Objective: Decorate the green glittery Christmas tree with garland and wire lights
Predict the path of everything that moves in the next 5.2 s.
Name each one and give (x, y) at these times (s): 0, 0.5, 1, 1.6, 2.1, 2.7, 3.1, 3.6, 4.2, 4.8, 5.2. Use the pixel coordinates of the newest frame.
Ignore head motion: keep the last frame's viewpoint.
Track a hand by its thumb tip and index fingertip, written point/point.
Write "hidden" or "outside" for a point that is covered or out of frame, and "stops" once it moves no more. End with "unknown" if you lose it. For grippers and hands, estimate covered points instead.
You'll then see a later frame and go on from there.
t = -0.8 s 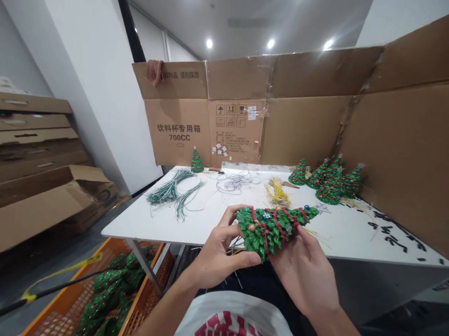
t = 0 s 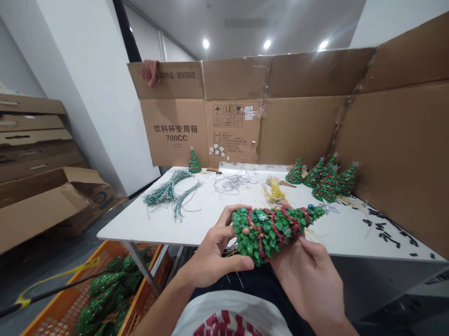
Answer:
left hand: (259, 270)/(261, 249) (256, 267)/(263, 245) (255, 271)/(263, 241) (255, 258)/(254, 259) (253, 247)/(261, 237) (251, 239)/(249, 249) (249, 238)/(251, 244) (250, 238)/(253, 239) (255, 237)/(264, 228) (268, 250)/(259, 217) (269, 243)/(264, 219)
right hand: (298, 230)/(286, 208) (293, 233)/(290, 206) (294, 233)/(292, 206) (292, 228)/(275, 212) (294, 232)/(281, 209) (287, 230)/(275, 217) (289, 230)/(278, 217) (291, 229)/(284, 213) (296, 229)/(285, 210) (293, 235)/(285, 208) (289, 237)/(288, 209)

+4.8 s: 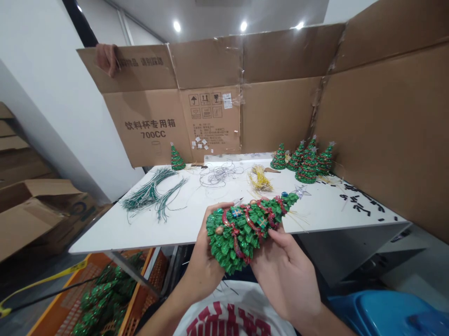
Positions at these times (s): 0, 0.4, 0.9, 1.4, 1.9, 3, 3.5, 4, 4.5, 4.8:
left hand: (245, 243)/(236, 211) (243, 237)/(240, 212) (242, 240)/(236, 214) (244, 253)/(229, 217) (232, 246)/(242, 214) (238, 271)/(236, 214) (240, 266)/(232, 205) stops
right hand: (268, 225)/(261, 198) (262, 228)/(263, 198) (259, 231)/(264, 198) (257, 235)/(261, 203) (265, 232)/(264, 201) (264, 239)/(263, 203) (265, 236)/(265, 195) stops

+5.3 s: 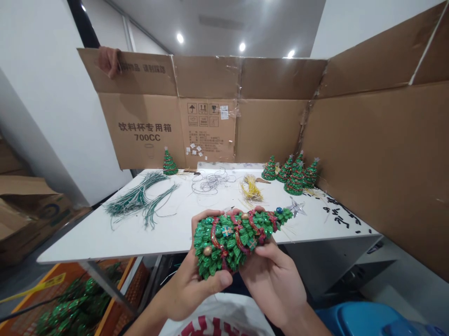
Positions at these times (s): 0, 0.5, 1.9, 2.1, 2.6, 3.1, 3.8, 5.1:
left hand: (232, 270)/(231, 216) (229, 261)/(226, 212) (226, 258)/(229, 219) (220, 255)/(221, 212) (227, 261)/(227, 219) (228, 258)/(218, 214) (229, 259)/(225, 217) (229, 260)/(226, 220)
right hand: (256, 243)/(259, 206) (258, 240)/(251, 204) (252, 236)/(253, 202) (251, 237)/(251, 203) (252, 242)/(246, 208) (253, 240)/(247, 207) stops

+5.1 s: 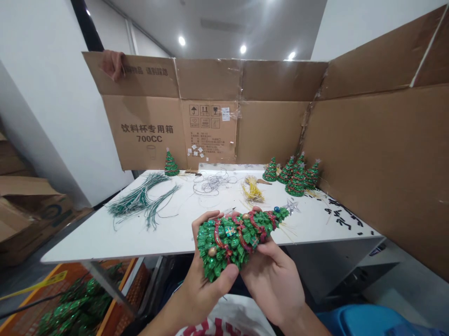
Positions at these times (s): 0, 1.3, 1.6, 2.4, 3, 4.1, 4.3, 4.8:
left hand: (233, 261)/(229, 222) (229, 259)/(235, 226) (230, 258)/(236, 228) (230, 257)/(227, 218) (230, 255)/(223, 216) stops

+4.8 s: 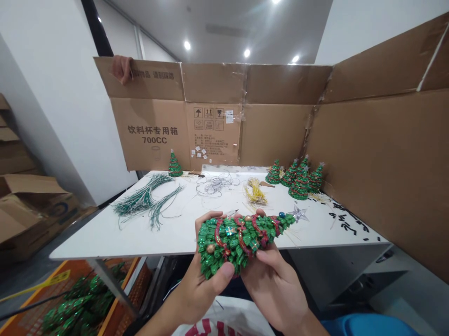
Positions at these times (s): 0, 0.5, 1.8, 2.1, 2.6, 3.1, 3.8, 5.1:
left hand: (231, 258)/(224, 217) (232, 260)/(223, 217) (234, 258)/(223, 216) (234, 256)/(230, 222) (235, 258)/(232, 224) (235, 260)/(236, 225) (235, 260)/(237, 226) (237, 263)/(241, 231)

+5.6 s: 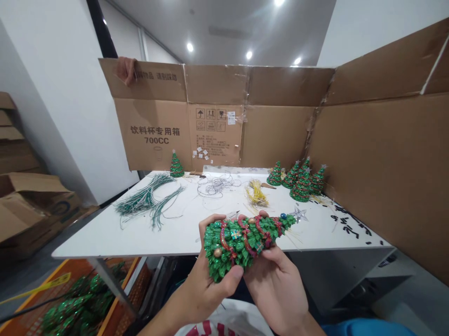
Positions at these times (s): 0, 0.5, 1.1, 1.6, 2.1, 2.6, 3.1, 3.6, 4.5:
left hand: (239, 263)/(242, 231) (238, 259)/(240, 228) (234, 252)/(233, 224) (235, 254)/(231, 224) (235, 254)/(231, 223) (234, 254)/(230, 221) (236, 256)/(228, 218) (235, 256)/(238, 228) (235, 253)/(237, 224)

